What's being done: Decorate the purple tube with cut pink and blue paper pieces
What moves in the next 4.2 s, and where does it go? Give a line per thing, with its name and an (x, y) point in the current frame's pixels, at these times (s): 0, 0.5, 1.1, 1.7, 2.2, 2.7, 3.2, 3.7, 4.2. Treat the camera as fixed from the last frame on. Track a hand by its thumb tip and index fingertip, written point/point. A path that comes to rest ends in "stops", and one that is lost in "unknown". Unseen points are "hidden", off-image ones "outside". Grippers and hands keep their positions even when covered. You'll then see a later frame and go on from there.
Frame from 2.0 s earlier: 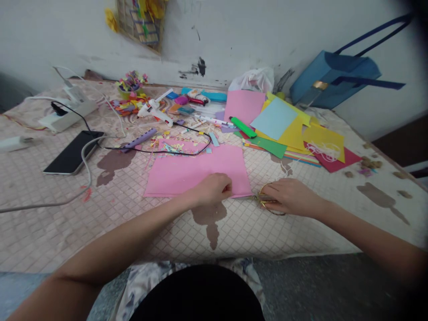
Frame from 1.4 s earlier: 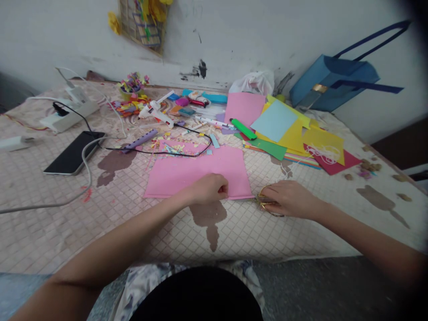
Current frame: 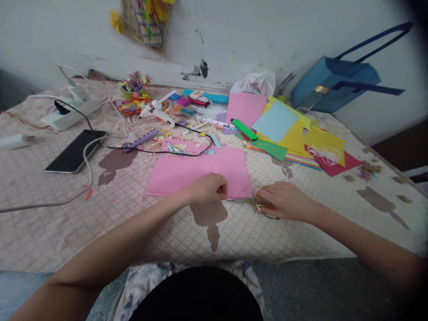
gold-handled scissors: (257, 203) (256, 203) (255, 204) (254, 204) (252, 204) (250, 204) (248, 204) stops
left hand: (223, 196)/(224, 197) (223, 196)/(223, 198) (222, 196)/(223, 198) (218, 196)/(218, 197) (218, 196)/(218, 198) (214, 195)/(214, 197) stops
right hand: (259, 208)/(261, 201) (258, 209)/(262, 201) (256, 209)/(258, 202) (256, 209)/(258, 202) (253, 210)/(254, 202) (253, 210)/(255, 202) (250, 209)/(251, 201) stops

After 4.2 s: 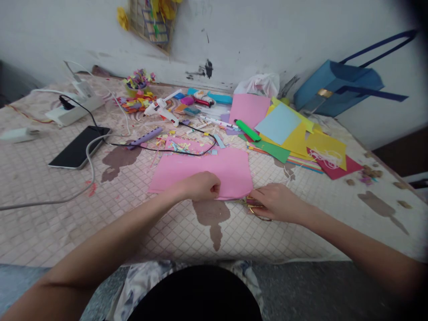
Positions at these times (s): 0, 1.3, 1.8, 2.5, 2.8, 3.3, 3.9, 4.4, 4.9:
gold-handled scissors: (247, 203) (245, 203) (242, 202) (239, 203) (239, 202) (236, 203) (234, 201) (232, 201) (229, 202)
left hand: (215, 195)/(215, 197) (212, 195)/(211, 196) (210, 194)/(210, 197) (204, 194)/(204, 196) (204, 194)/(204, 197) (204, 194)/(204, 196) (199, 193)/(199, 195) (199, 194)/(198, 196) (196, 193)/(195, 196)
right hand: (251, 209)/(252, 201) (247, 209)/(250, 201) (245, 209)/(247, 200) (242, 208)/(245, 201) (242, 207)/(243, 199) (239, 208)/(242, 200) (237, 207)/(241, 200) (235, 208)/(238, 199) (233, 207)/(235, 199)

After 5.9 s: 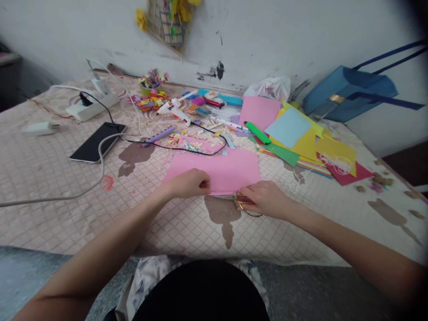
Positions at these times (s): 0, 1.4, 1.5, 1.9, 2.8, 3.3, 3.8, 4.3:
gold-handled scissors: (237, 200) (233, 201) (233, 201) (230, 200) (228, 199) (227, 199) (225, 199) (222, 199)
left hand: (206, 191)/(205, 193) (202, 191)/(199, 193) (202, 190)/(200, 193) (201, 191)/(199, 193) (200, 190)/(198, 193) (191, 188)/(190, 191) stops
right hand: (240, 205)/(243, 197) (235, 206)/(239, 198) (236, 205)/(239, 198) (233, 207)/(237, 197) (231, 206)/(235, 197) (231, 205)/(234, 196) (228, 204)/(232, 196) (224, 205)/(231, 196)

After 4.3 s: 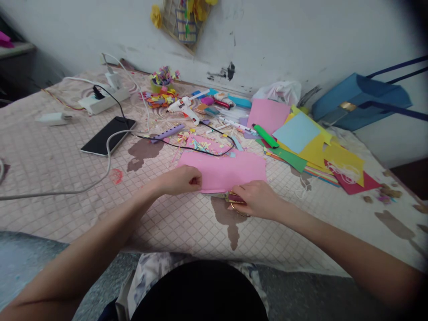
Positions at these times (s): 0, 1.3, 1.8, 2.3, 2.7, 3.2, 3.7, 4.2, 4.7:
gold-handled scissors: (228, 200) (226, 198) (222, 198) (222, 198) (220, 198) (219, 197) (216, 198) (214, 197) (211, 197)
left hand: (197, 187)/(197, 190) (191, 186)/(190, 188) (189, 185)/(189, 187) (187, 185)/(185, 187) (186, 185)/(185, 187) (183, 184)/(181, 187) (183, 184)/(182, 186) (179, 183)/(177, 185) (179, 183)/(177, 185)
right hand: (231, 206)/(237, 198) (229, 204)/(235, 196) (224, 206)/(232, 197) (226, 204)/(232, 196) (222, 205)/(228, 196) (222, 204)/(227, 196) (217, 205)/(223, 195) (215, 207)/(222, 196) (213, 205)/(220, 195)

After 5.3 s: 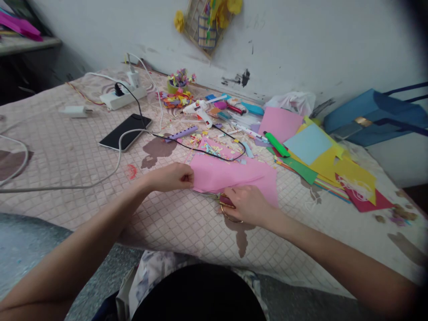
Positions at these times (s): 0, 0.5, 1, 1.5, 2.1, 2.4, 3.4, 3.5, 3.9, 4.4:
gold-handled scissors: (220, 201) (220, 200) (217, 199) (216, 199) (213, 198) (210, 196) (207, 195) stops
left hand: (191, 186)/(189, 187) (189, 184)/(186, 186) (187, 183)/(185, 186) (186, 183)/(182, 185) (184, 182)/(179, 184) (184, 182)/(180, 184) (182, 181)/(177, 183) (181, 180)/(178, 183) (183, 178)/(181, 180) (183, 177)/(180, 180)
right hand: (221, 210)/(228, 200) (222, 209)/(227, 199) (217, 209)/(225, 199) (216, 209)/(224, 198) (213, 208)/(220, 196) (209, 208)/(218, 195) (207, 205)/(216, 194) stops

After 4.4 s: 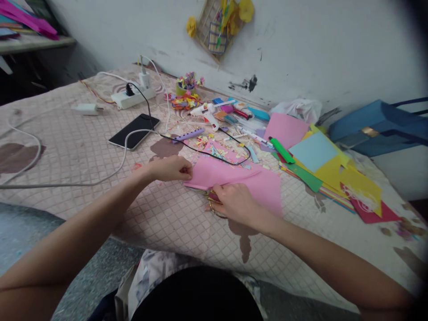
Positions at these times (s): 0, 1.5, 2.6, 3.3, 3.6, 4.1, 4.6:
gold-handled scissors: (209, 197) (211, 207) (279, 159) hidden hidden hidden hidden
large pink paper sheet: (235, 183) (242, 189) stops
thin pink paper strip: (223, 185) (222, 185) (235, 171) (236, 174) (234, 172) (233, 174) (223, 176)
white marker pen: hidden hidden (254, 137) (243, 125) (246, 132) (269, 147) (285, 157)
left hand: (189, 179)/(186, 181) (191, 176)/(184, 180) (240, 171)/(233, 175) (243, 174)/(236, 177) (242, 170)/(236, 174) (245, 170)/(237, 174) (239, 163)/(233, 168)
right hand: (210, 206)/(218, 195) (212, 219)/(220, 207) (278, 166)/(274, 164) (246, 133)/(242, 134) (254, 134)/(250, 135) (270, 161)/(267, 156) (290, 154)/(282, 157)

